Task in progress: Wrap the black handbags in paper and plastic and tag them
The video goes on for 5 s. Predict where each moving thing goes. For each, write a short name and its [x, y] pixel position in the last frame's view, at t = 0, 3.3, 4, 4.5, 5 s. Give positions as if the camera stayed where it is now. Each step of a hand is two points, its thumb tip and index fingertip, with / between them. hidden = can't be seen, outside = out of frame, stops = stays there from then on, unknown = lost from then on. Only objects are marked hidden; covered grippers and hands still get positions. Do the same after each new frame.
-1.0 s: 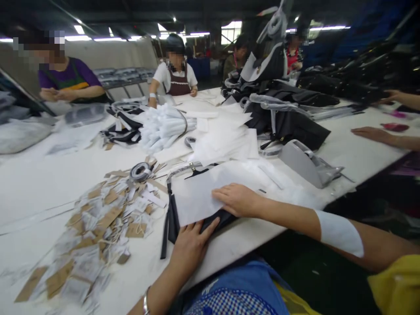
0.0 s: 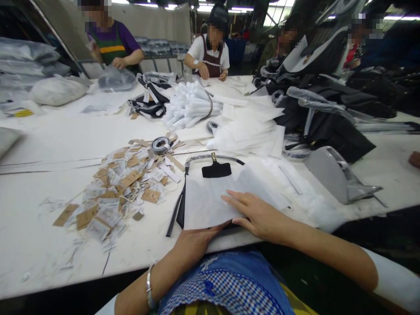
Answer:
large white tissue sheet: [215, 201] [216, 210] [224, 203] stops
left hand: [209, 232]/[228, 222] [208, 234]/[216, 222] [221, 212]/[224, 208] stops
right hand: [234, 218]/[222, 198] [229, 212]/[219, 198] [233, 209]/[223, 196] [239, 209]/[225, 205] [242, 213]/[225, 208]

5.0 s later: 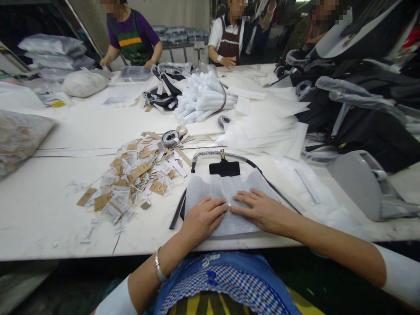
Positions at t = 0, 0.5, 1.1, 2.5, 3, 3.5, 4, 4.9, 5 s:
black handbag: [226, 197] [226, 197] [226, 197] [227, 187] [227, 194] [228, 194] [228, 193] [227, 201] [227, 202]
large white tissue sheet: [228, 205] [229, 205] [229, 205] [229, 190] [230, 199] [233, 198] [230, 206] stops
left hand: [223, 214]/[229, 208] [224, 218]/[228, 210] [220, 224]/[226, 202] [214, 180]/[213, 179] [215, 183]/[216, 183] [229, 214]/[231, 190] [228, 213]/[230, 191] [221, 218]/[235, 215] [222, 221]/[235, 218]
right hand: [247, 216]/[230, 209] [242, 214]/[230, 203] [244, 215]/[234, 195] [243, 175]/[238, 170] [239, 181]/[236, 179] [238, 174]/[238, 175] [225, 158]/[223, 157] [238, 206]/[226, 205] [238, 207]/[226, 206]

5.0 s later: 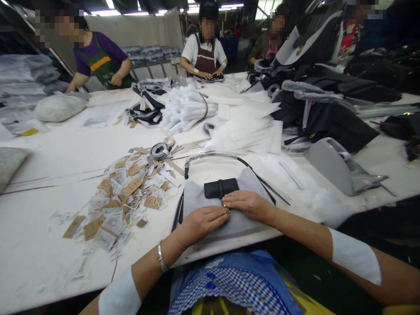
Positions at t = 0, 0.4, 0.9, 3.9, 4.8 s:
white rectangular foam pad: [224, 111] [224, 111] [224, 111] [220, 125] [214, 210]
left hand: [220, 222]/[232, 217] [224, 233]/[231, 217] [219, 226]/[232, 217] unknown
right hand: [233, 206]/[222, 207] [228, 205]/[221, 204] [227, 204]/[222, 204] [223, 137]/[222, 128] [236, 218]/[222, 210]

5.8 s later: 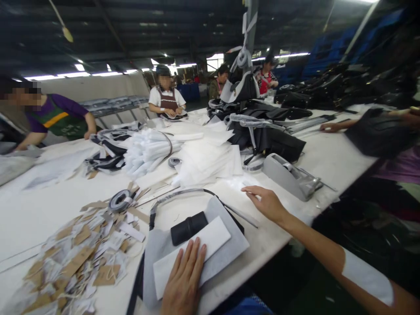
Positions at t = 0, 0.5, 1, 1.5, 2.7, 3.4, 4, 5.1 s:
black handbag: [194, 248] [194, 248] [194, 248] [194, 248] [192, 256] [193, 254] [193, 255] [179, 258]
large white tissue sheet: [196, 251] [196, 251] [196, 251] [196, 251] [194, 256] [194, 254] [193, 256] [174, 259]
white rectangular foam pad: [193, 256] [193, 256] [193, 256] [193, 256] [191, 252] [191, 252] [191, 255] [168, 256]
narrow white wrapping strip: hidden hidden [169, 161] [192, 153] hidden hidden hidden hidden
left hand: [185, 277]/[205, 248] [195, 268]/[205, 247] [194, 270]/[204, 247] [193, 267]/[204, 244] [199, 271]/[206, 246] [207, 264]/[217, 243] [203, 267]/[216, 246] [190, 263]/[190, 244]
right hand: [244, 194]/[238, 193] [178, 184]/[172, 183] [168, 145]/[167, 137] [185, 184]/[182, 166] [230, 290]/[210, 289] [237, 249]/[221, 245] [234, 250]/[234, 239] [265, 216]/[260, 217]

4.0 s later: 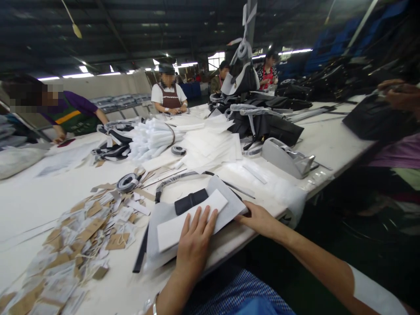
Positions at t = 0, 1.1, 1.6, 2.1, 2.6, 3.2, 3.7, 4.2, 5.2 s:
black handbag: [196, 220] [182, 220] [182, 216] [187, 218] [183, 226] stops
large white tissue sheet: [196, 220] [178, 218] [180, 216] [185, 219] [182, 230] stops
white rectangular foam pad: [193, 220] [173, 216] [171, 216] [179, 217] [179, 230] stops
left hand: [204, 229]/[216, 211] [192, 223]/[192, 205] [192, 223]/[190, 205] [193, 224]/[201, 208] [199, 235]/[205, 218] stops
right hand: [233, 215]/[233, 208] [262, 191]/[257, 192] [219, 218]/[219, 214] [223, 190]/[220, 185] [195, 185]/[196, 185] [193, 185]/[196, 184] [189, 182]/[194, 184] [193, 194]/[198, 192] [186, 176]/[189, 181]

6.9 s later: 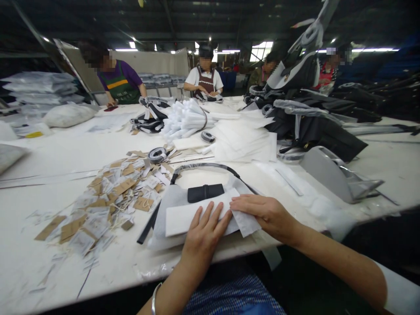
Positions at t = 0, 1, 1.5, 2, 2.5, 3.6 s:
small translucent paper piece: hidden hidden [204, 148] [215, 165] [218, 171] [222, 173]
right hand: [249, 209]/[230, 209] [216, 161]/[216, 160] [209, 142]/[209, 146] [214, 167]/[215, 165] [221, 165]/[217, 169] [215, 163]/[214, 163]

